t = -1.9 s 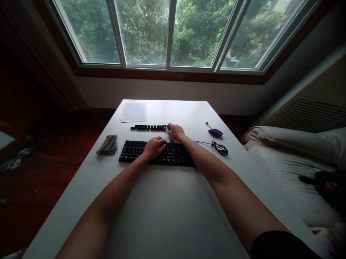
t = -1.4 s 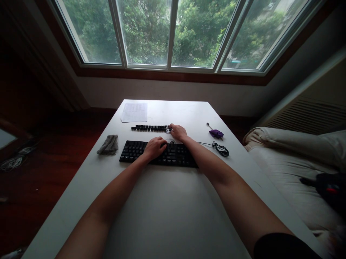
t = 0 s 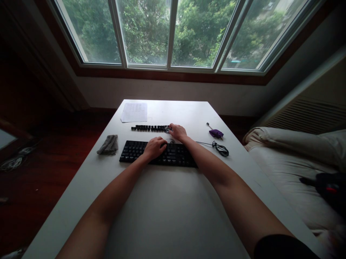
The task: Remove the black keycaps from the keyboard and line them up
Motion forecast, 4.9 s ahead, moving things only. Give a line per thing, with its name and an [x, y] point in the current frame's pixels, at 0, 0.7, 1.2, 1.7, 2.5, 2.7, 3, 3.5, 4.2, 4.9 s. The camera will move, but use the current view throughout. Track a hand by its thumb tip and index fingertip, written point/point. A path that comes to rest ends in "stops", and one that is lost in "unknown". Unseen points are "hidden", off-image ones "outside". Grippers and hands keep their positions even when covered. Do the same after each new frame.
wire keycap puller: hidden hidden hidden hidden hidden hidden [176, 126] [183, 137] [190, 134] [188, 136]
black keycap: [170, 127] [170, 127] [170, 128] [171, 128] [171, 127] [172, 127] [181, 128] stops
right hand: [169, 131]/[170, 128] [170, 130]/[169, 128] [171, 130]/[170, 130] [171, 130]/[170, 130] [171, 130]/[170, 128] [171, 127]/[171, 126] [177, 127]/[174, 125] [184, 133]/[181, 136] [190, 132]/[188, 135] [189, 138]/[186, 136]

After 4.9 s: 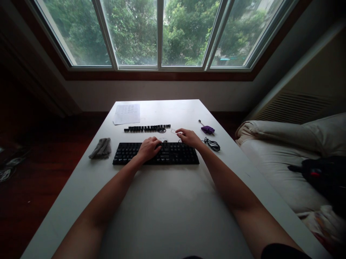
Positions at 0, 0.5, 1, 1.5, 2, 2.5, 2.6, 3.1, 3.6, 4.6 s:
wire keycap puller: [178, 133] [179, 130] [179, 128] [182, 127] [179, 128] [175, 132] [174, 132] [171, 136] stops
right hand: [179, 135]/[176, 133] [178, 134]/[181, 131] [179, 130]/[178, 127] [184, 126]/[181, 123] [180, 127]/[179, 128] [176, 131]/[175, 133] [176, 132]/[175, 133] [172, 137]/[171, 135] [173, 136]/[171, 135] [173, 140]/[172, 139]

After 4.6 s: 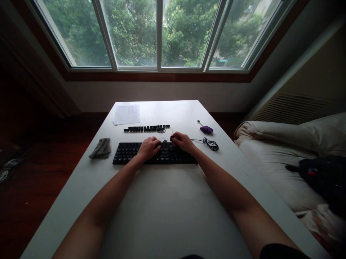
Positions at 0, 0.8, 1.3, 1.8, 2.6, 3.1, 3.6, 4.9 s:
black keycap: [171, 145] [171, 145] [174, 143] [167, 143] [165, 143] [164, 142] [163, 143] [163, 140]
left hand: [160, 147]/[162, 144] [160, 147]/[162, 144] [160, 147]/[162, 144] [163, 149]/[165, 146] [161, 146]/[164, 145] [159, 144]/[163, 143] [160, 145]/[163, 145] [162, 142]/[161, 136]
right hand: [173, 140]/[172, 139] [173, 140]/[174, 142] [177, 136]/[176, 139] [170, 140]/[170, 141] [170, 142]/[168, 142] [169, 141]/[168, 141] [167, 144]/[166, 143] [173, 138]/[172, 142]

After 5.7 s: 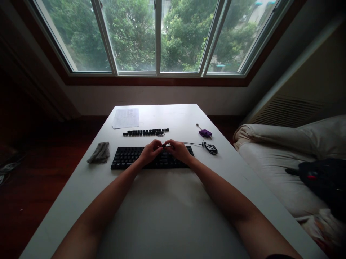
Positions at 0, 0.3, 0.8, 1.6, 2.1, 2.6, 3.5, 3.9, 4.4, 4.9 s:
wire keycap puller: [171, 145] [174, 135] [170, 133] [167, 131] [172, 138] [173, 139] [174, 143] [172, 144] [176, 143] [177, 142]
black keycap: [164, 145] [168, 135] [166, 132] stops
left hand: [163, 149]/[162, 145] [163, 152]/[164, 151] [163, 153]/[165, 153] [163, 153]/[165, 153] [164, 153]/[166, 153] [163, 154]/[165, 152] stops
right hand: [167, 148]/[166, 145] [171, 137]/[170, 134] [166, 134]/[166, 131] [166, 132]/[164, 134] [172, 139]/[170, 138] [174, 139]/[172, 134] [174, 147]/[172, 145] [170, 146]/[170, 146] [174, 144]/[173, 146] [175, 143]/[172, 145]

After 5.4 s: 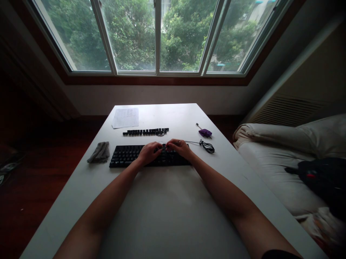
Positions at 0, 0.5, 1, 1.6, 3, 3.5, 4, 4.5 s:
wire keycap puller: [172, 144] [170, 144] [171, 144] [177, 141] [174, 144] [173, 144] [175, 139] [173, 131]
black keycap: [165, 146] [163, 145] [163, 146] [160, 144] [163, 147] [162, 146] [168, 139] [169, 132]
right hand: [169, 145]/[167, 145] [168, 145]/[166, 145] [166, 145]/[164, 146] [175, 138]/[173, 144] [165, 150]/[163, 146] [166, 150]/[164, 146] [170, 141]/[170, 138] [170, 133]/[170, 131]

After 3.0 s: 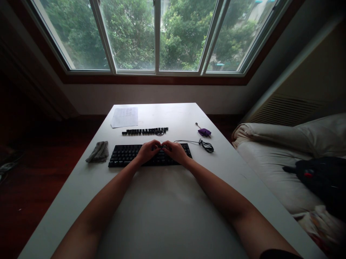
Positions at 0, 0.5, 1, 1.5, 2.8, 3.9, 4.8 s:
wire keycap puller: [172, 143] [172, 144] [174, 139] [172, 130] [170, 124] [174, 136] [173, 141]
black keycap: [162, 146] [161, 146] [167, 139] [168, 131] stops
right hand: [164, 150]/[162, 146] [164, 150]/[163, 146] [169, 140]/[169, 138] [169, 133]/[169, 130] [167, 123]/[168, 128] [174, 135]/[173, 137] [173, 144]/[172, 144]

